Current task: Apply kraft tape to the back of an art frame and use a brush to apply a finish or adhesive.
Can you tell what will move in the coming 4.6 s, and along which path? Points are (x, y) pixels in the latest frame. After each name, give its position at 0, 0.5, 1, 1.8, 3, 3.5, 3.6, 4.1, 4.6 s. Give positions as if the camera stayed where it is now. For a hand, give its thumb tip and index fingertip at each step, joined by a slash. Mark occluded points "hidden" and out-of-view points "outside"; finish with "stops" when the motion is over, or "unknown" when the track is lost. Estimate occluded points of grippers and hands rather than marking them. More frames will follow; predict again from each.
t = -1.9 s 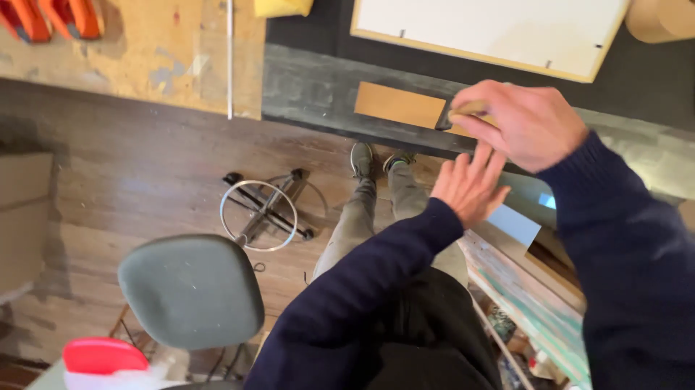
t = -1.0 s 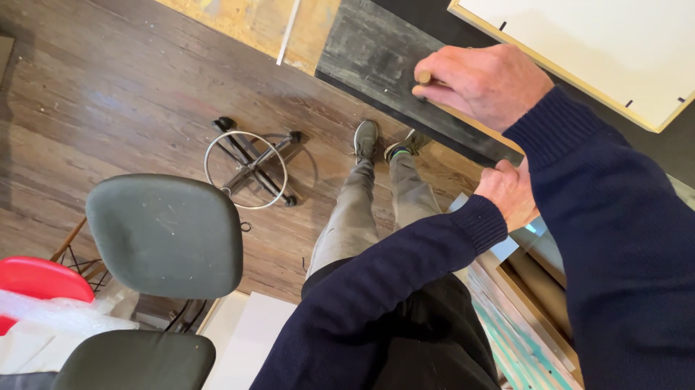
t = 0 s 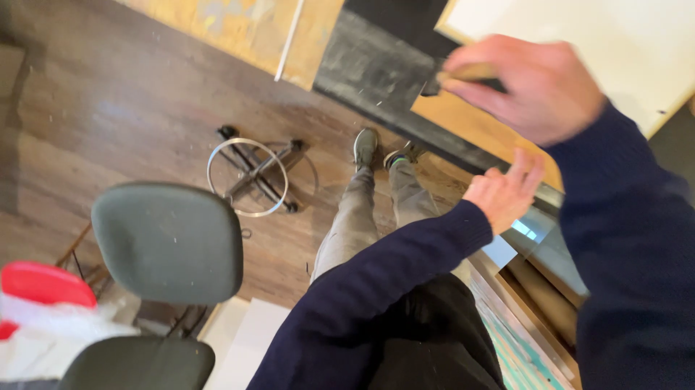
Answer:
brown kraft tape strip: (502, 141) (498, 149) (514, 154) (542, 173) (521, 91) (647, 22) (660, 3) (599, 62) (520, 80)
left hand: (520, 189)/(526, 159) (530, 174)/(553, 149) (571, 184)/(579, 148) (543, 185)/(542, 142) (452, 50)/outside outside outside outside (466, 31)/outside

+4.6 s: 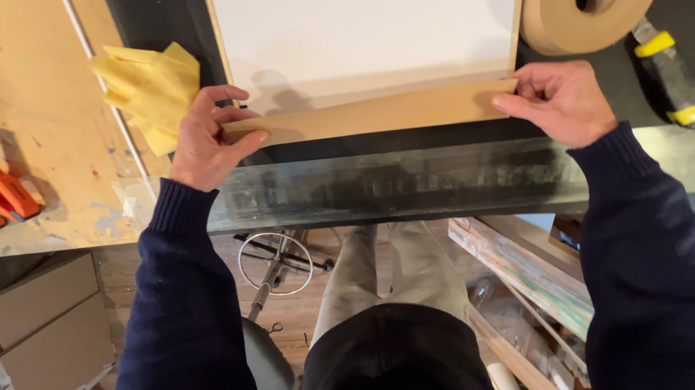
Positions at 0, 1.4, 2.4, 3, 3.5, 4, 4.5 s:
right hand: (498, 101)/(500, 91) (494, 113)/(499, 94) (494, 114)/(495, 94) (498, 111)/(497, 95) (494, 112)/(493, 95) stops

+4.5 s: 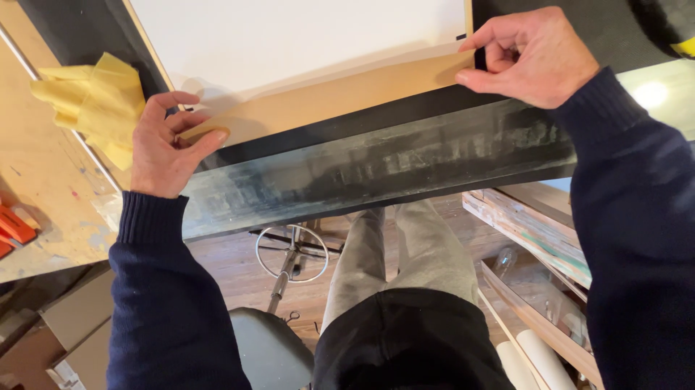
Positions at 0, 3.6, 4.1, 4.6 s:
brown kraft tape strip: (329, 99) (355, 105) (347, 109) (338, 113)
left hand: (222, 136)/(194, 102) (259, 138)/(241, 124) (242, 162)/(203, 150) (253, 176)/(226, 156)

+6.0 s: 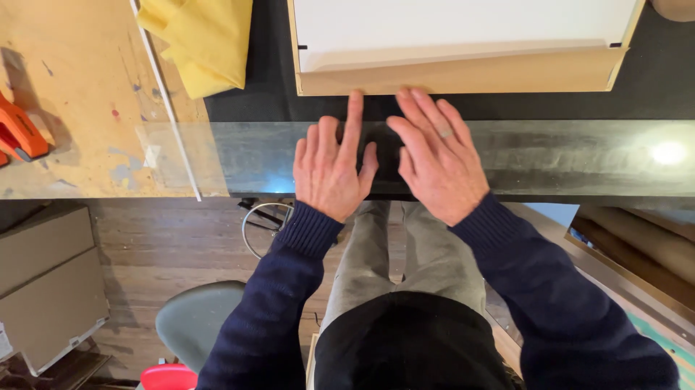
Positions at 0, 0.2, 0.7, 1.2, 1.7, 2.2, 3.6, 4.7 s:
left hand: (371, 147)/(357, 90) (355, 142)/(336, 89) (352, 234)/(356, 224) (358, 222)/(362, 195) (536, 358)/(517, 268) (386, 167)/(363, 137) (294, 94)/(285, 94) (286, 101)/(278, 104)
right hand: (408, 145)/(397, 117) (461, 147)/(469, 115) (612, 222)/(602, 213) (513, 224)/(526, 195) (527, 238)/(494, 170) (562, 157)/(574, 144) (463, 92)/(468, 88) (309, 103)/(307, 96)

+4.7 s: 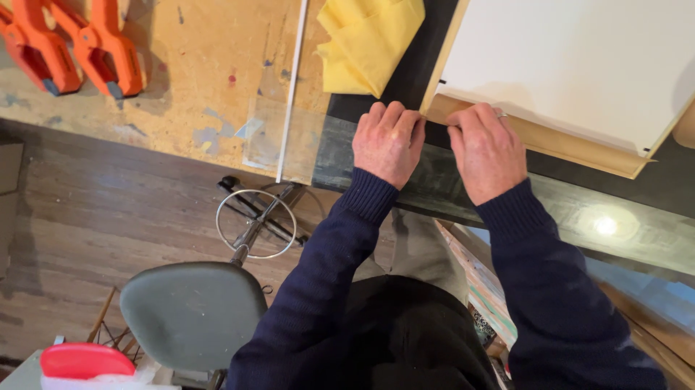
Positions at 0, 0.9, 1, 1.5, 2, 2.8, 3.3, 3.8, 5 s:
yellow cloth: (367, 41) (367, 41) (367, 41) (367, 41) (367, 41) (367, 41) (367, 41) (352, 58) (682, 192)
left hand: (422, 120)/(417, 122) (453, 122)/(455, 119) (458, 122)/(460, 120) (467, 120)/(465, 117) (452, 119)/(455, 115) (445, 117)/(445, 116) (386, 62)/(370, 9) (349, 43)/(333, 16) (489, 165)/(486, 139)
right hand: (447, 130)/(451, 124) (578, 155)/(589, 153) (602, 161)/(612, 157) (671, 180)/(680, 177) (662, 181)/(674, 182) (579, 157)/(593, 159) (454, 121)/(461, 114) (458, 150)/(469, 123) (691, 190)/outside

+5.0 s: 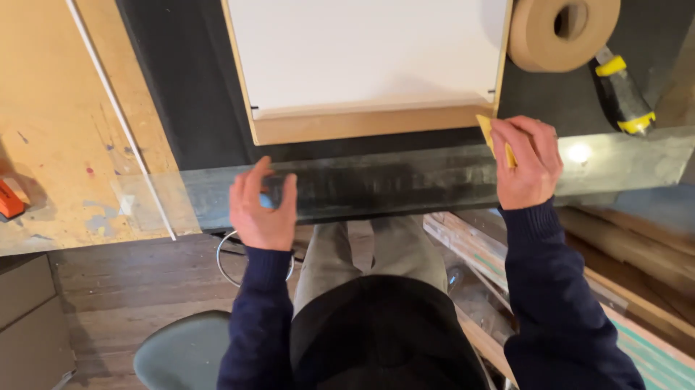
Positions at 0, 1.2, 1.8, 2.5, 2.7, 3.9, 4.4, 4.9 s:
yellow cloth: (494, 139) (362, 134) (276, 137) (481, 127) (387, 128) (427, 120) (249, 131) (487, 112)
left hand: (293, 178)/(274, 158) (258, 161)/(245, 150) (257, 176)/(229, 146) (279, 178)/(240, 141) (279, 178)/(236, 139) (288, 180)/(239, 142) (270, 182)/(226, 144) (292, 180)/(246, 140)
right hand: (495, 135)/(497, 126) (364, 149)/(355, 139) (278, 154)/(266, 144) (481, 135)/(473, 121) (387, 135)/(377, 116) (424, 121)/(418, 106) (247, 139)/(230, 122) (483, 115)/(480, 98)

